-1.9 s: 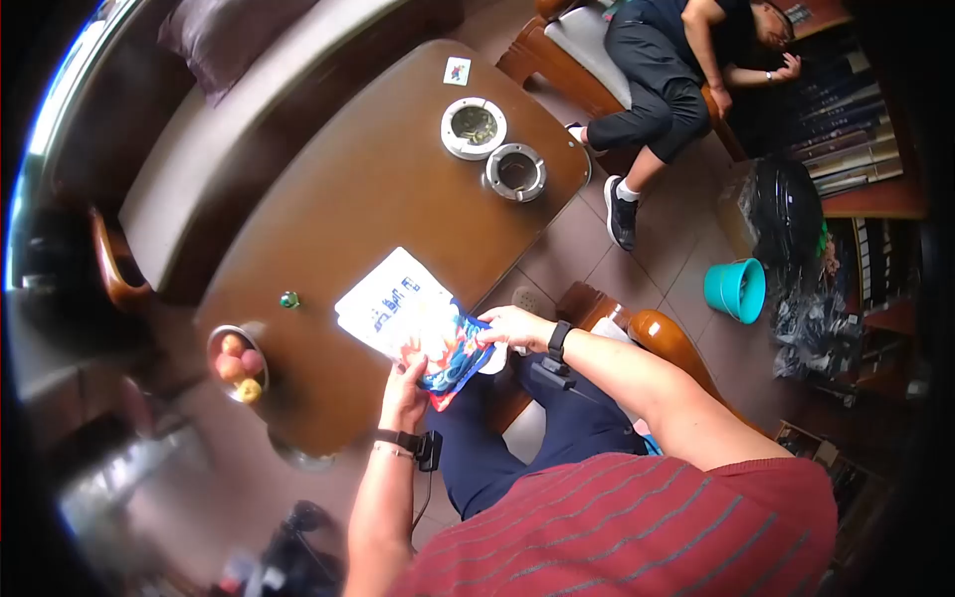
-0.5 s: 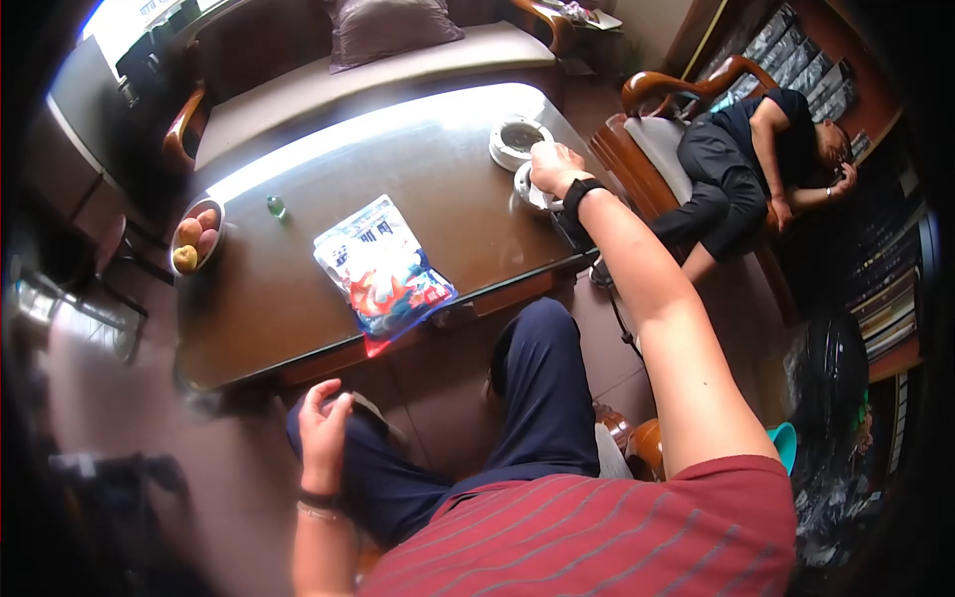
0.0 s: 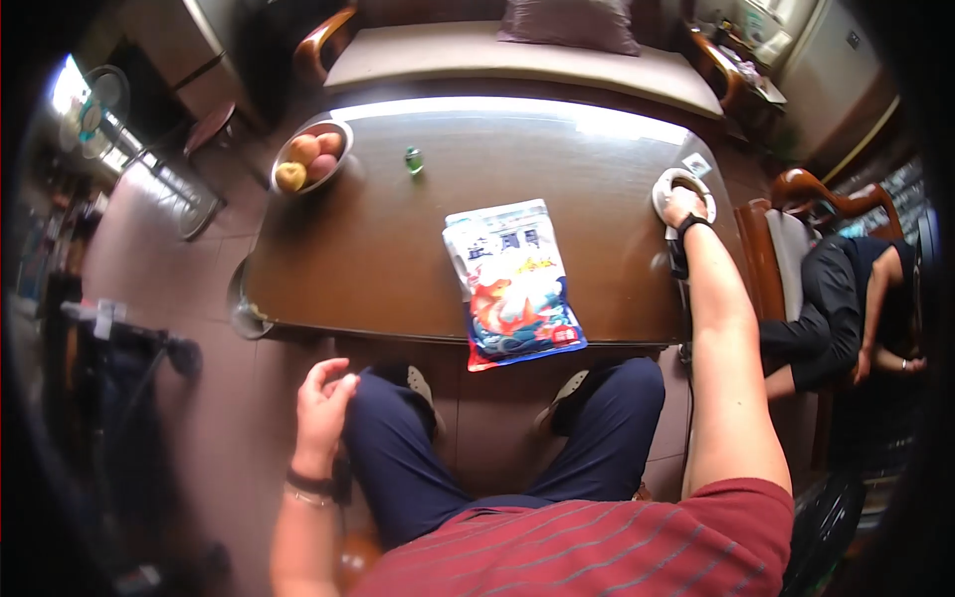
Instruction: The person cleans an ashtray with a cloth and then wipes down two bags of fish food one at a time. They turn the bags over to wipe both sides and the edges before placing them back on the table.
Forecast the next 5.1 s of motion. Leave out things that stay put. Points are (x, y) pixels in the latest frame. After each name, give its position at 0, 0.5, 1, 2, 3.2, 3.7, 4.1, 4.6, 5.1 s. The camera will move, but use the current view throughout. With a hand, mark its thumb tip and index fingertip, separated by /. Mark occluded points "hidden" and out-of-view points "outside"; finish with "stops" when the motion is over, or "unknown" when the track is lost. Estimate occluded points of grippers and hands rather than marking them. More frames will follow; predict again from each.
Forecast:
large white ashtray: (682, 194) (416, 214) (216, 319) (234, 305) (220, 288) (238, 292) (212, 298) (288, 284) (511, 252)
white wiping cloth: hidden hidden (262, 379) (434, 413) (444, 430) (450, 431) (449, 436) (453, 378) (565, 301)
left hand: (351, 378)/(347, 363) (329, 329)/(344, 319) (203, 334)/(215, 330) (254, 321)/(235, 316) (234, 310)/(215, 303) (249, 321)/(238, 303) (216, 311)/(211, 316) (201, 320)/(213, 308) (449, 274)/(470, 267)
right hand: (672, 204)/(675, 199) (426, 265)/(432, 263) (265, 377)/(240, 350) (439, 411)/(431, 382) (448, 431)/(439, 406) (451, 433)/(445, 410) (454, 438)/(446, 414) (447, 356)/(449, 344) (537, 261)/(524, 273)

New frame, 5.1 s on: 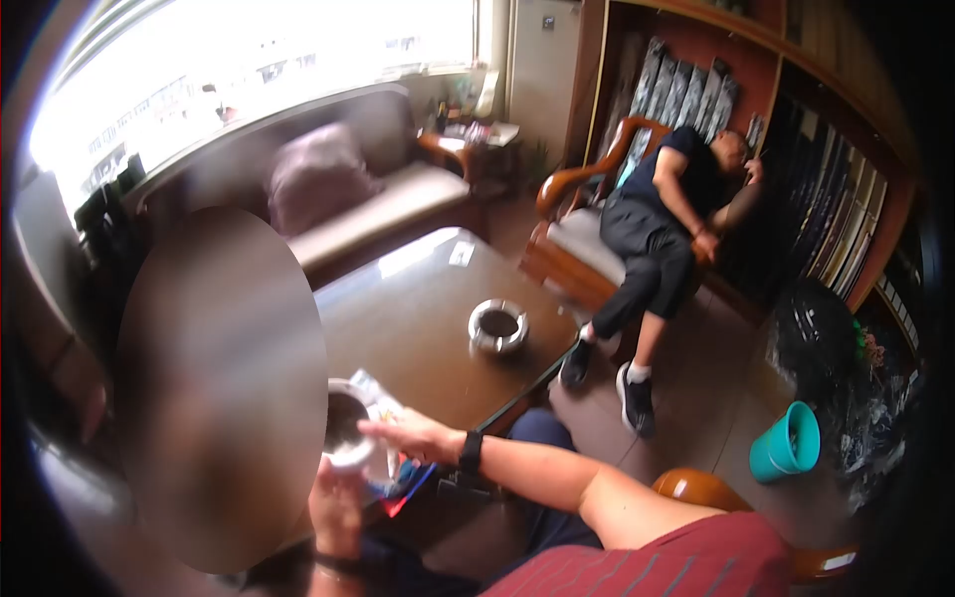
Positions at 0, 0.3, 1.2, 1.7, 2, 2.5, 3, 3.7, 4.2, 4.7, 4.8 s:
large white ashtray: (346, 422) (408, 338) (433, 324) stops
white wiping cloth: (407, 429) (425, 377) (449, 354) (591, 233) (734, 272) hidden (855, 243) hidden hidden hidden hidden
left hand: (319, 459)/(331, 447) (374, 429)/(366, 422) (299, 538)/(289, 531) (318, 559)/(319, 567) (328, 553)/(325, 563) (328, 557)/(330, 566) (323, 563)/(324, 572) (299, 558)/(295, 555) (309, 575)/(312, 563) (318, 575)/(313, 573) (321, 584)/(313, 580)
right hand: (361, 418)/(363, 430) (425, 345)/(432, 367) (437, 329)/(437, 338) (612, 208)/(612, 191) (749, 241)/(740, 231) unknown

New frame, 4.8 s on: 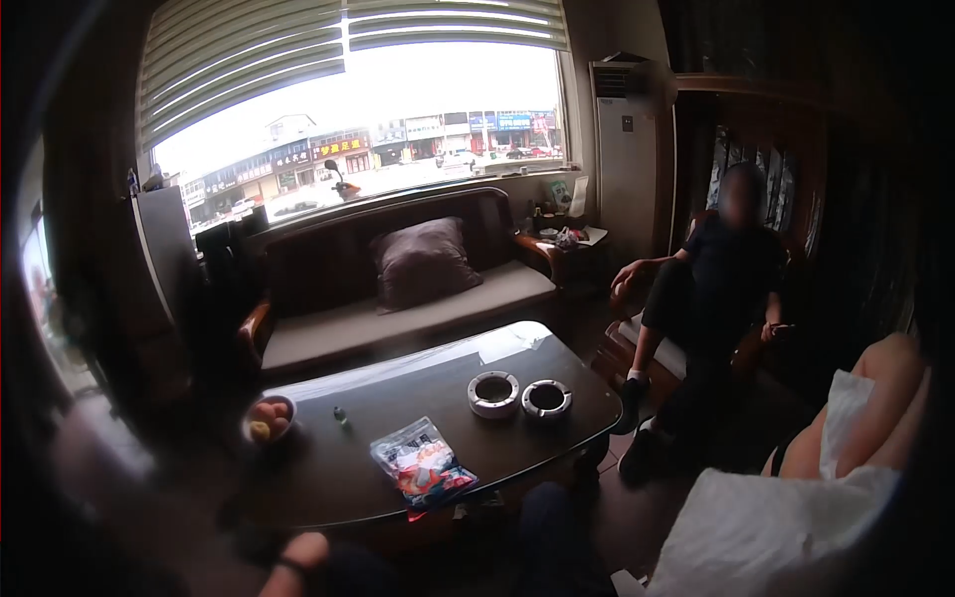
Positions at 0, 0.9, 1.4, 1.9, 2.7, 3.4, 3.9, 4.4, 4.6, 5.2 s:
large white ashtray: (492, 394) (492, 394) (492, 394) (492, 394) (492, 394) (492, 394) (492, 394) (501, 395) (517, 400) (501, 400)
small dark-centred ashtray: (546, 400) (546, 400) (546, 400) (546, 400) (546, 400) (537, 395) (528, 363) (518, 363) stops
white wiping cloth: (768, 530) hidden hidden (557, 536) (517, 467) (523, 420) (532, 391) (522, 420) (539, 419) (464, 471)
left hand: (322, 555)/(318, 552) (322, 552)/(323, 550) outside (327, 573)/(323, 567) (346, 518)/(343, 510) (417, 474)/(392, 462) (421, 480)/(394, 459) (422, 477)/(391, 457) (421, 479)/(389, 459) (417, 469)/(398, 456)
right hand: (822, 491)/(818, 457) (541, 494)/(541, 492) (531, 500)/(537, 494) (536, 524)/(539, 516) (504, 441)/(512, 444) (532, 407)/(530, 411) (532, 373)/(532, 381) (519, 396)/(527, 402) (537, 398)/(550, 400) (439, 461)/(452, 463)

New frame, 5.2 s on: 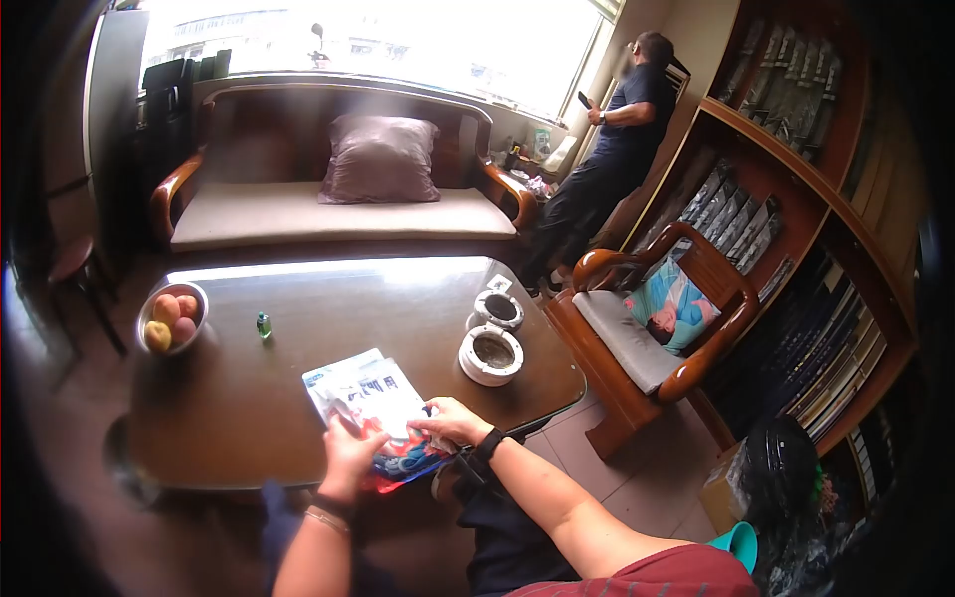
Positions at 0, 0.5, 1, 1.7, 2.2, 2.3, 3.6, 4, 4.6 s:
white wiping cloth: (437, 437) (447, 417) (443, 388) (407, 382) (381, 368) (403, 365) (386, 399) (387, 398) (359, 401)
fish food bag: (380, 415) (394, 390) (374, 395) (384, 404) (391, 416) (389, 419) (337, 398) (322, 395) (352, 398)
left hand: (380, 430)/(352, 408) (406, 431)/(400, 409) (387, 435)/(380, 414) (401, 441)/(393, 421) (405, 456)/(398, 437) (408, 459)/(399, 438) (318, 405)/(341, 396) (299, 405)/(331, 392) (340, 418)/(350, 406)
right hand: (410, 422)/(418, 423) (429, 391)/(417, 391) (456, 368)/(457, 376) (413, 389)/(407, 368) (393, 405)/(377, 380) (416, 394)/(402, 373) (392, 419)/(382, 398) (403, 408)/(392, 392) (375, 435)/(359, 411)

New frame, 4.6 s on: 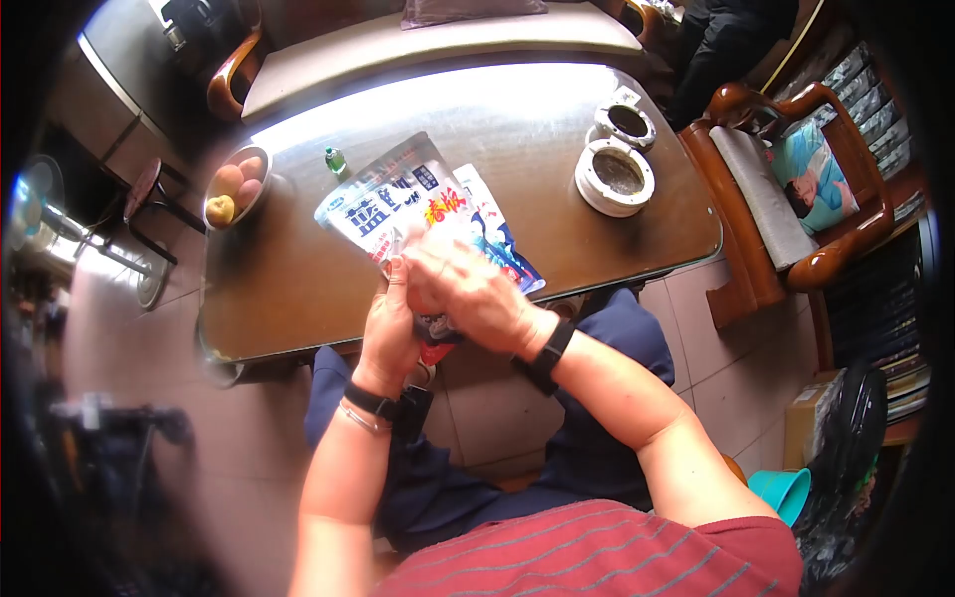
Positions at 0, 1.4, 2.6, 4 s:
white wiping cloth: (416, 236) (467, 215) (406, 210) (434, 238)
fish food bag: (409, 231) (400, 235) (449, 242) (342, 256)
left hand: (395, 260)/(417, 241) (429, 275)/(452, 253) (469, 326)/(476, 295) (380, 313)/(409, 281)
right hand: (439, 281)/(415, 249) (468, 249)/(460, 200) (438, 275)/(410, 247) (434, 270)/(435, 224)

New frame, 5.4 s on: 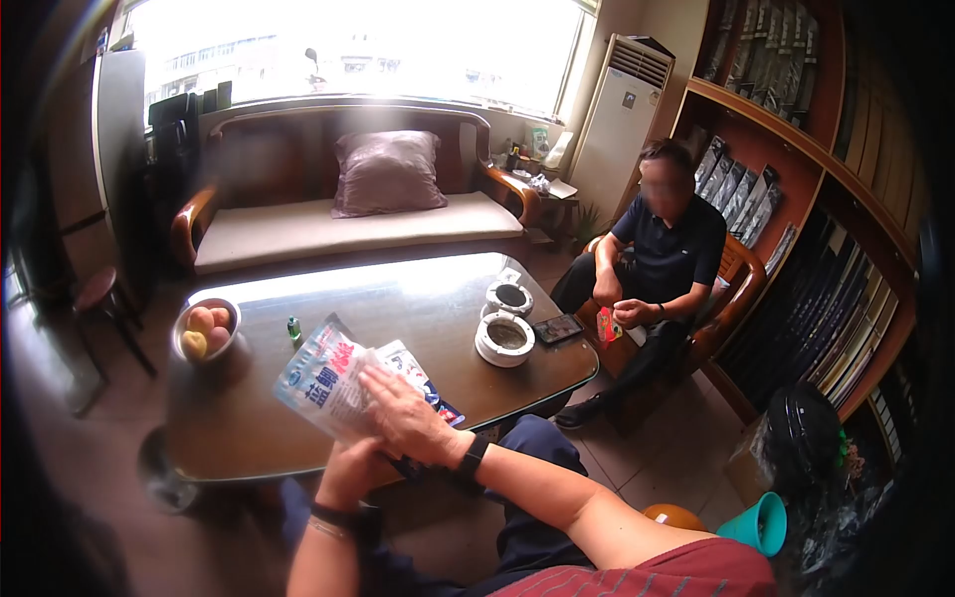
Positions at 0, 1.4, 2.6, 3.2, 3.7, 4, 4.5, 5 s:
white wiping cloth: (355, 382) (319, 386) (365, 369) (431, 401) (441, 373) (431, 401) (437, 418) (497, 367)
fish food bag: (340, 391) (358, 388) (323, 389) (351, 390) (267, 387) (298, 380) (331, 383) (368, 406)
fish food bag: (415, 381) (415, 381) (415, 381) (415, 381) (415, 381) (415, 381) (400, 402) (461, 329)
left hand: (379, 439)/(382, 410) (394, 452)/(396, 422) (354, 428)/(364, 424) (356, 411)/(361, 392) (293, 414)/(278, 390) (309, 418)/(284, 376) (324, 417)/(309, 390) (404, 409)/(367, 399)
right hand: (376, 409)/(365, 376) (334, 419)/(313, 391) (388, 407)/(375, 381) (411, 365)/(398, 372) (437, 373)/(438, 362) (423, 399)/(432, 375) (429, 412)/(438, 406) (492, 359)/(489, 348)

